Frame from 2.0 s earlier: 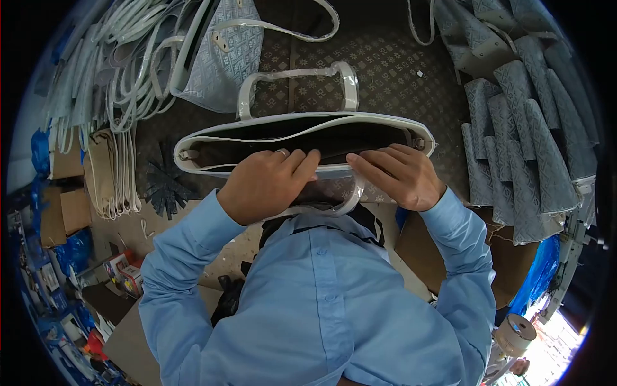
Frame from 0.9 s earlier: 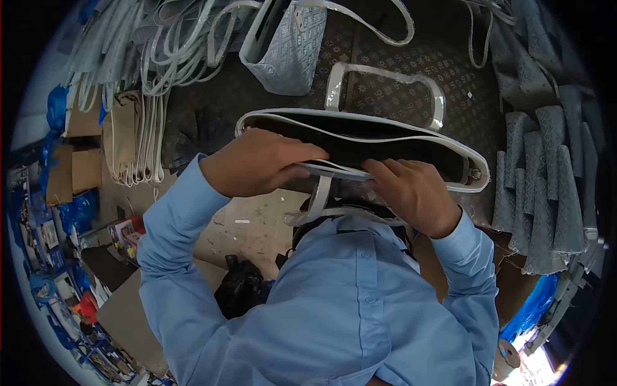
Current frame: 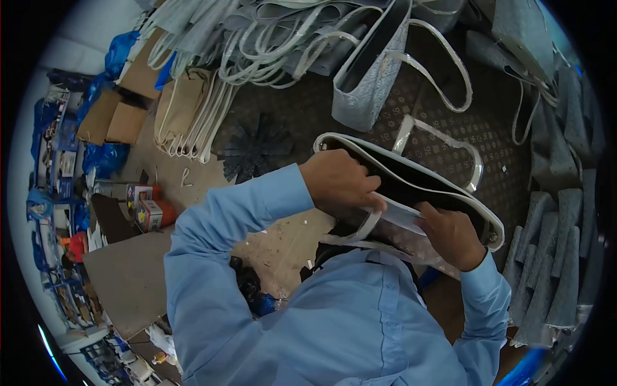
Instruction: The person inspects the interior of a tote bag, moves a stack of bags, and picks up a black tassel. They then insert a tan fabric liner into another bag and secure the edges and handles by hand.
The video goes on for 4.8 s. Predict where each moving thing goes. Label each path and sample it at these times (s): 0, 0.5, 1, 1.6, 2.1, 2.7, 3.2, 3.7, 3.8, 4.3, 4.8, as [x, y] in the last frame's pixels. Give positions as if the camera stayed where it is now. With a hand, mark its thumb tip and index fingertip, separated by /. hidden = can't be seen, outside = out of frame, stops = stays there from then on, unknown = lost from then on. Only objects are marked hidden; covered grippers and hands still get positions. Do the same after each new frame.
grey patterned tote bag with white handles: [409, 193] [404, 194] [405, 195] [402, 189] [402, 188] [402, 186] [403, 186] [409, 190] [415, 194] [424, 196] [419, 191]
left hand: [373, 206]/[353, 187] [387, 209]/[373, 201] [358, 189]/[348, 178] [385, 174]/[382, 158] [388, 164]/[378, 153] [391, 155]/[379, 146] [390, 154]/[378, 144] [426, 167]/[427, 158] [436, 170]/[429, 164] [460, 190]/[446, 177] [400, 160]/[411, 134]
right hand: [420, 224]/[422, 211] [459, 239]/[464, 228] [471, 243]/[479, 225] [435, 193]/[444, 185] [434, 177]/[448, 178] [436, 171]/[448, 175] [434, 167]/[446, 171] [453, 182]/[464, 176] [481, 195]/[493, 181] [472, 199]/[479, 190] [491, 214]/[494, 210]

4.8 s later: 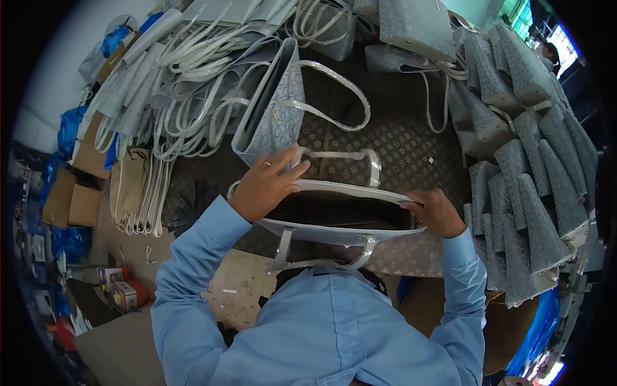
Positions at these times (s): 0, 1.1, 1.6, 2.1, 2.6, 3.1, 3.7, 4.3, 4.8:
grey patterned tote bag with white handles: [333, 212] [326, 214] [355, 214] [372, 216] [351, 217] [353, 218] [339, 232] [409, 252] [546, 135]
left hand: [296, 193]/[299, 169] [279, 189]/[278, 189] [254, 176]/[257, 167] [329, 187]/[340, 176] [267, 191]/[267, 189] [254, 189]/[265, 184] [295, 223]/[286, 208] [372, 169]/[381, 154] [361, 203]/[360, 186]
right hand: [403, 207]/[407, 203] [325, 196]/[341, 188] [481, 193]/[484, 183] [428, 204]/[429, 200] [428, 210]/[423, 195] [411, 232]/[423, 205] [383, 228]/[381, 213] [422, 249]/[421, 234] unknown

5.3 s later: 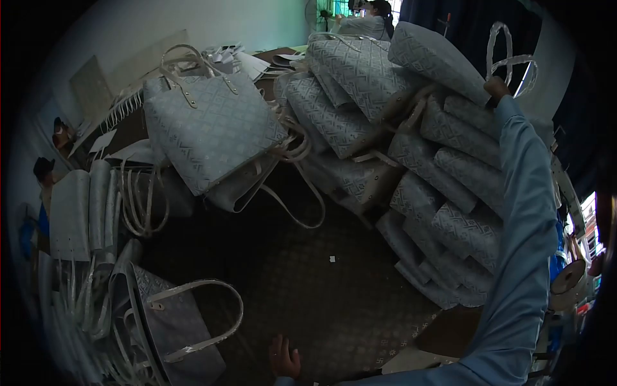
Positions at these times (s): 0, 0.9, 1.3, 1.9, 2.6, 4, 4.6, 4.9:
grey patterned tote bag with white handles: [439, 60] [403, 136] hidden hidden hidden hidden hidden hidden
grey patterned tote bag with white handles: [169, 328] [169, 328] [179, 339] [250, 356] [244, 356] stops
left hand: [297, 352]/[286, 341] [293, 363]/[288, 352] outside outside outside outside outside outside
right hand: [485, 87]/[486, 85] [243, 344]/[237, 332] [162, 358]/[170, 350] [262, 373]/[272, 365] outside outside outside outside

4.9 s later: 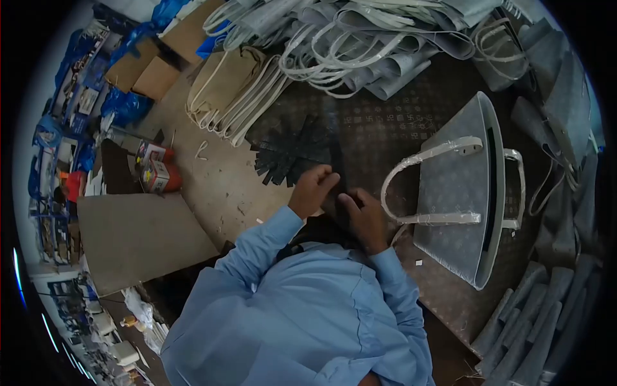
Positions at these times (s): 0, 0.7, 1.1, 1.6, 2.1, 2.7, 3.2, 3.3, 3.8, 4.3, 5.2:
tan fabric liner with white trim: [222, 82] [222, 82] [222, 82] [222, 82] [217, 80] [233, 70] [257, 110] [252, 134] [296, 298] [347, 319] [377, 309]
left hand: [339, 177]/[334, 170] [281, 142]/[280, 146] [246, 195]/[248, 199] [189, 118]/[193, 120] [181, 84]/[184, 88] [206, 79]/[213, 75] [222, 79]/[228, 78] [204, 63]/[213, 58] [265, 295]/[277, 292] [389, 323]/[406, 324] [469, 285]/[469, 282]
right hand: [345, 197]/[348, 192] [365, 225]/[367, 222] [349, 230]/[351, 226] [273, 158]/[279, 156] [193, 123]/[197, 115] [214, 70]/[218, 66] [206, 115]/[222, 108] [206, 168]/[219, 159] outside [323, 343]/[326, 342] [358, 311]/[357, 312]

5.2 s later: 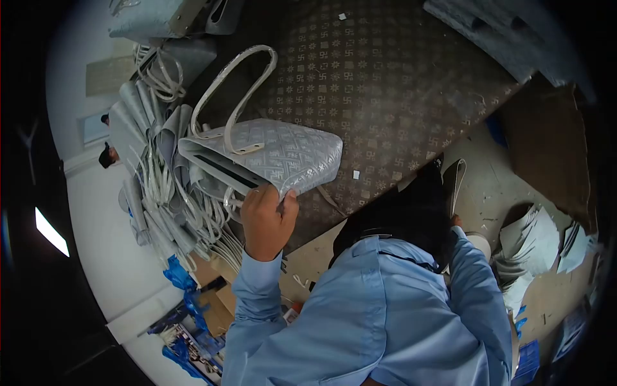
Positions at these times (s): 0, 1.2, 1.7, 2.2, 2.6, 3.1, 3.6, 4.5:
grey patterned tote bag with white handles: [265, 159] hidden [314, 183] [335, 151] [320, 153] [317, 130] [324, 132] [323, 139]
tan fabric liner with white trim: [453, 191] [187, 138] [261, 114] [253, 143] [259, 131] [268, 128] [271, 133] [269, 170]
left hand: [291, 195]/[280, 201] [223, 174]/[211, 154] [231, 198]/[196, 192] [240, 183]/[247, 165] [212, 189]/[215, 182] [216, 226]/[210, 216] [220, 194]/[211, 179] [238, 214]/[222, 195]
right hand: [443, 218]/[447, 218] [99, 155]/[117, 128] [229, 113]/[242, 95] [217, 186]/[219, 166] [224, 161]/[226, 134] [245, 156]/[226, 141] [210, 191]/[210, 181] [238, 210]/[233, 207]

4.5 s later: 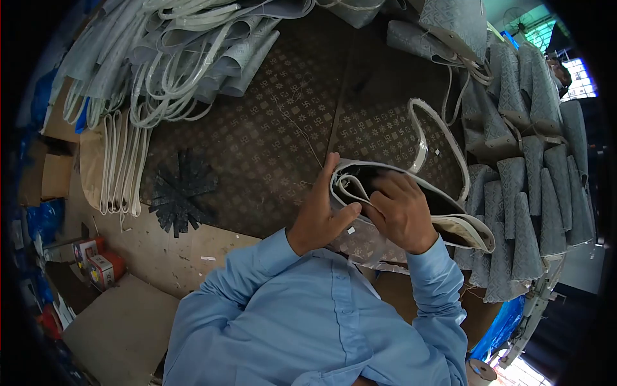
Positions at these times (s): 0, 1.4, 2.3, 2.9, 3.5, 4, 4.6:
grey patterned tote bag with white handles: [405, 214] [394, 192] [417, 222] [409, 209] [385, 207] [365, 210] [354, 217]
tan fabric liner with white trim: [410, 214] [409, 196] [420, 222] [416, 200] [402, 207] [378, 214] [369, 215]
left hand: [354, 207]/[330, 155] [355, 202]/[337, 149] [333, 195]/[321, 198] [331, 209]/[309, 217] [322, 224]/[333, 223] [316, 223]/[332, 216] [318, 219]/[337, 219]
right hand: [366, 208]/[380, 209] [368, 196]/[373, 190] [350, 210]/[358, 205] [359, 227]/[378, 174] [378, 220]/[407, 185] [345, 239]/[363, 232] [330, 237]/[347, 238]

